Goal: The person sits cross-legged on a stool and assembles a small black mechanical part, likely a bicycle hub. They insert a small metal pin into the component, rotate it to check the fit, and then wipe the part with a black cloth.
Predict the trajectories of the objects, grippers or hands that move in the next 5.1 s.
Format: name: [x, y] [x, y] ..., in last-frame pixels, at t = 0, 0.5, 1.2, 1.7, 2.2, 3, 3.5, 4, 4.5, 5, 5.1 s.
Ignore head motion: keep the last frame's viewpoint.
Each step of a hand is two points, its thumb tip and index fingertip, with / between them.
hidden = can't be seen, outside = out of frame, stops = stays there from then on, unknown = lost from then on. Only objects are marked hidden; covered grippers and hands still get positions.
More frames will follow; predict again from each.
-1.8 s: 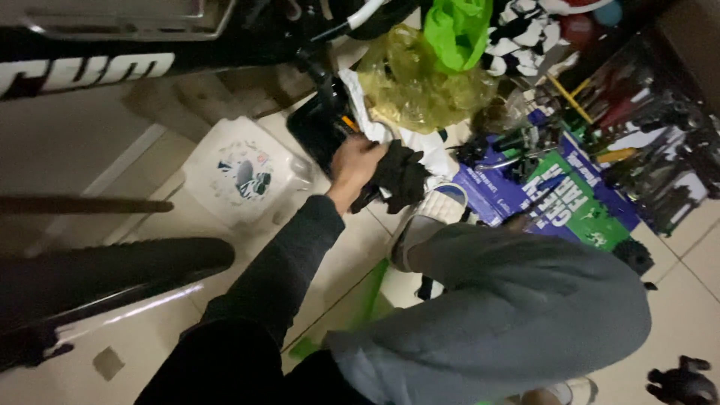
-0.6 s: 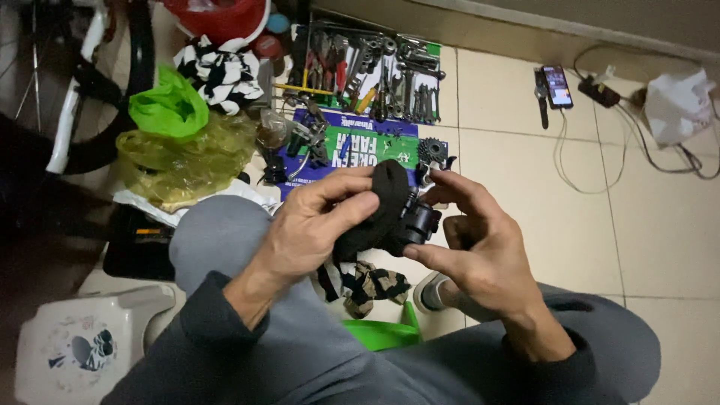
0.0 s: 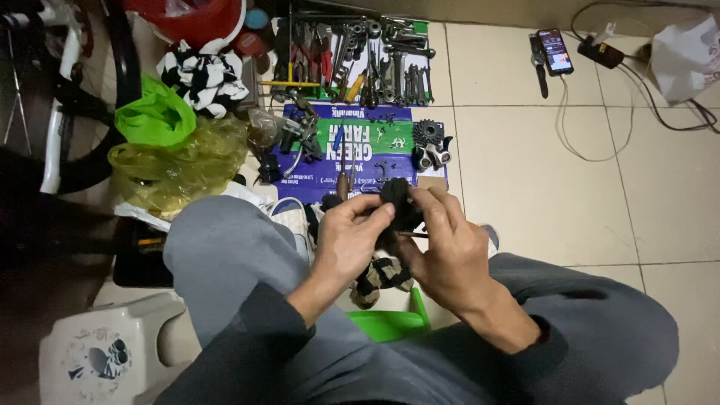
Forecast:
black cloth: [395, 197] [405, 191] [396, 197] [403, 207] [406, 214] [395, 205] [397, 216] stops
black bicycle derailleur part: [405, 219] [402, 222] [388, 230] [393, 236] [398, 241] [393, 237] [398, 247] [404, 254] [402, 253] stops
small metal hex key: [416, 234] [416, 223] [417, 207] [422, 219] [420, 226] [415, 223] [417, 230] [428, 239] [424, 236] stops
left hand: [395, 206]/[396, 199] [396, 196]/[402, 191] [380, 190]/[386, 194] [391, 197]/[398, 210] [392, 204]/[396, 217] [371, 203]/[377, 210] [399, 235]/[404, 221] [410, 237]/[412, 227] [406, 235]/[408, 228] [400, 233]/[403, 231] [394, 230]/[399, 234]
right hand: [403, 228]/[412, 190] [400, 223]/[412, 193] [435, 213]/[419, 208] [422, 228]/[422, 216] [418, 234]/[417, 227] [413, 232]/[414, 228] [417, 240]/[419, 238] [427, 243]/[426, 239] [423, 246]/[420, 244] stops

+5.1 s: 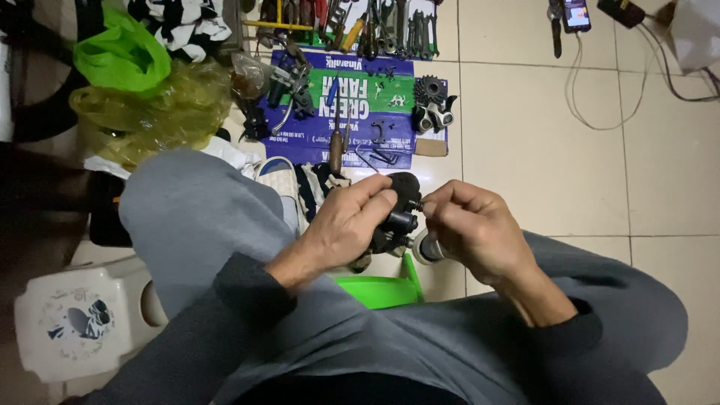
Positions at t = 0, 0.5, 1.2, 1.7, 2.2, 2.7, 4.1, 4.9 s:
black cloth: [403, 187] [401, 197] [389, 199] [388, 199] [398, 200] [387, 194] [347, 184] [365, 205]
black bicycle derailleur part: [397, 224] [396, 234] [388, 239] [392, 241] [397, 240] [397, 230] [394, 246] [386, 241]
small metal hex key: [423, 206] [421, 216] [410, 221] [411, 225] [422, 224] [429, 214] [429, 234] [421, 230]
left hand: [395, 198]/[400, 203] [397, 211]/[396, 213] [387, 217]/[385, 215] [388, 223]/[390, 214] [392, 214]/[393, 210] [365, 183]/[375, 191] [303, 146]/[308, 140] [387, 207]/[386, 203]
right hand: [431, 213]/[419, 214] [419, 224]/[419, 217] [411, 231]/[405, 229] [412, 231]/[406, 229] [418, 228]/[417, 224] [428, 218]/[422, 212] [431, 236]/[423, 227] [417, 236]/[412, 225]

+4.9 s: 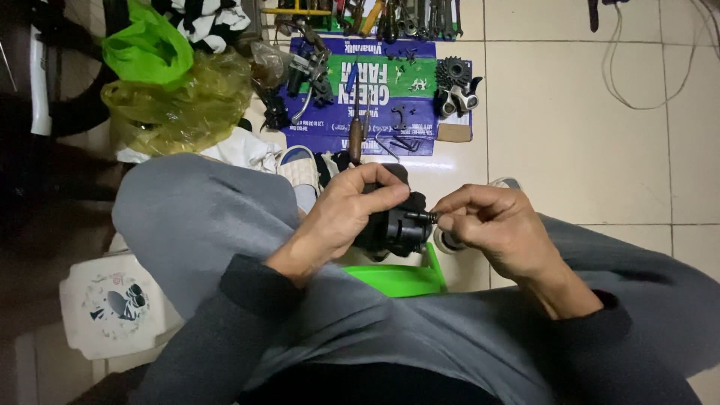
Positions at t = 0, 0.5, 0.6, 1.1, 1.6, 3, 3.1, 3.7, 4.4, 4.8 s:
black cloth: [385, 191] [395, 190] [395, 189] [394, 195] [398, 193] [408, 201] [410, 203] [405, 207] [404, 206] [400, 210]
small metal hex key: [442, 216] [438, 216] [437, 216] [449, 231] [441, 221] [445, 211] [462, 221] [446, 226] [447, 228] [452, 230]
left hand: [407, 193]/[406, 189] [422, 255]/[420, 190] [425, 255]/[422, 193] [428, 253]/[430, 204] [433, 247]/[434, 197] [422, 219]/[425, 189] [417, 220]/[423, 192] [409, 215]/[419, 194] [405, 218]/[413, 203] [404, 222]/[413, 207]
right hand: [439, 222]/[433, 211] [435, 221]/[428, 212] [434, 223]/[426, 214] [427, 232]/[422, 220] [437, 228]/[434, 222] [443, 221]/[442, 207] [439, 223]/[438, 212] [428, 228]/[428, 225] stops

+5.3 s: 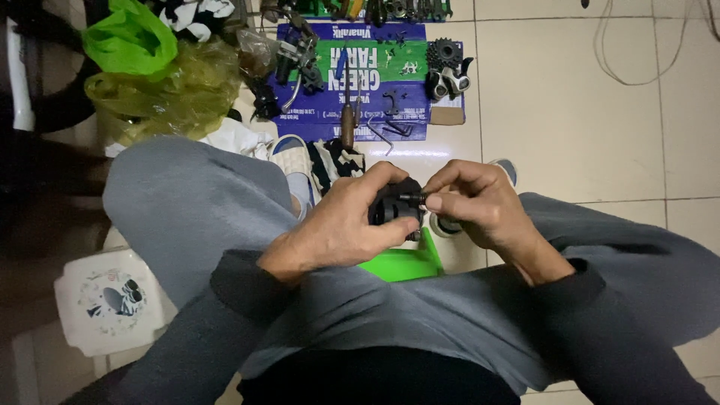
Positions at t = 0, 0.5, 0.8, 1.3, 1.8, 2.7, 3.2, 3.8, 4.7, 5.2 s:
black cloth: [394, 191] [403, 185] [409, 184] [427, 179] [451, 186] [569, 86] [468, 217] [429, 164] [383, 242] [383, 242]
black bicycle derailleur part: [399, 209] [404, 205] [410, 203] [427, 195] [436, 205] [518, 100] [497, 94] [488, 121] [460, 157] [447, 164]
left hand: [412, 222]/[411, 180] [423, 222]/[414, 177] [427, 221]/[420, 177] [453, 225]/[430, 181] [455, 235]/[454, 184] [630, 159]/[565, 66] [605, 140]/[488, 60] [473, 90]/[488, 84] [445, 236]/[434, 100] [519, 219]/[500, 96]
right hand: [427, 203]/[426, 193] [434, 202]/[436, 196] [440, 196]/[444, 199] [455, 188]/[455, 194] [472, 198]/[452, 193] [545, 118]/[527, 102] [543, 118]/[538, 107] [542, 134]/[522, 117] [524, 165]/[509, 151] [502, 160]/[484, 144]

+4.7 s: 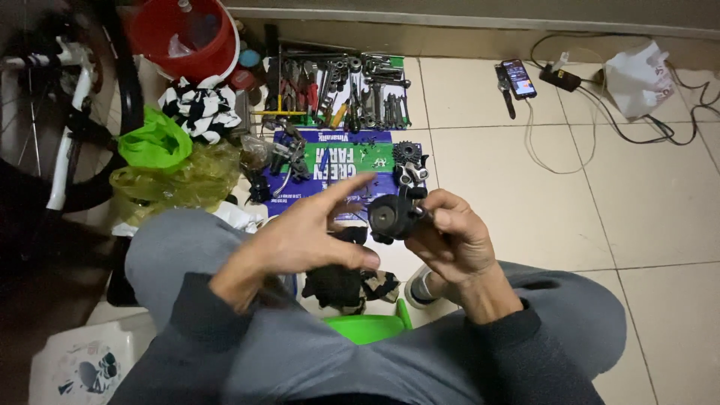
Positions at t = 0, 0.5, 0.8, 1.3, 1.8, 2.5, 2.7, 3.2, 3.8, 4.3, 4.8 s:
black bicycle derailleur part: [391, 217] [377, 219] [379, 219] [402, 205] [395, 187] [402, 197] [399, 202] [391, 203] [383, 203] stops
small metal hex key: hidden hidden hidden hidden hidden [431, 189] [428, 194] [419, 200] [412, 200] [407, 200] hidden
left hand: [377, 270]/[372, 180] [414, 249]/[397, 175] [412, 239]/[392, 191] [429, 223]/[405, 187] [430, 204]/[407, 177] [440, 219]/[421, 177] [435, 225]/[419, 179] [415, 213]/[419, 172] [396, 208]/[404, 162] [388, 208]/[387, 184] [389, 204]/[391, 187]
right hand: [435, 221]/[424, 213] [420, 219]/[409, 209] [416, 218]/[409, 208] [428, 205]/[437, 211] [424, 192]/[437, 203] [439, 198]/[438, 198] [433, 204]/[427, 195] [424, 205]/[423, 201] [410, 207]/[404, 184] stops

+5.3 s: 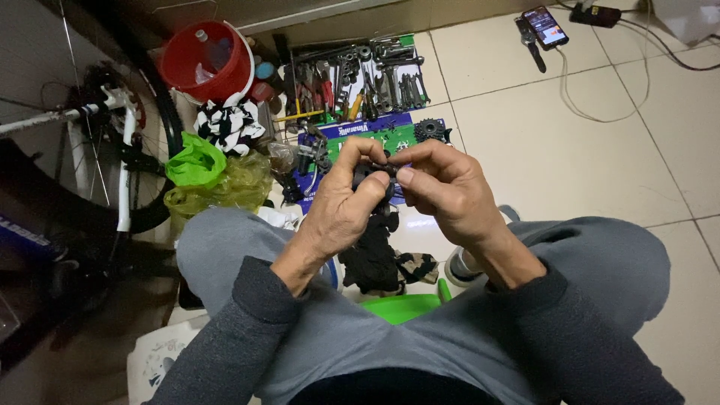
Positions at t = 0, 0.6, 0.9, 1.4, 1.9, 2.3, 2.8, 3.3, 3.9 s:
black cloth: [369, 260] [369, 260] [369, 260] [369, 260] [369, 260] [369, 260] [369, 260] [369, 260] [362, 232]
black bicycle derailleur part: [374, 179] [372, 182] [371, 184] [376, 179] [377, 178] [380, 177] [373, 182] [317, 133] [309, 146]
left hand: [379, 174]/[382, 160] [384, 183]/[382, 165] [385, 186]/[382, 170] [387, 182]/[384, 159] [387, 182]/[388, 167] [385, 177]/[385, 163] [372, 171]/[374, 160] [315, 110]/[320, 105] [319, 146]/[314, 123]
right hand: [400, 173]/[389, 158] [399, 176]/[389, 160] [397, 179]/[388, 175] [419, 175]/[403, 165] [410, 179]/[398, 167] [412, 184]/[403, 156] [429, 168]/[417, 153] [413, 190]/[410, 192] [401, 227]/[418, 223]

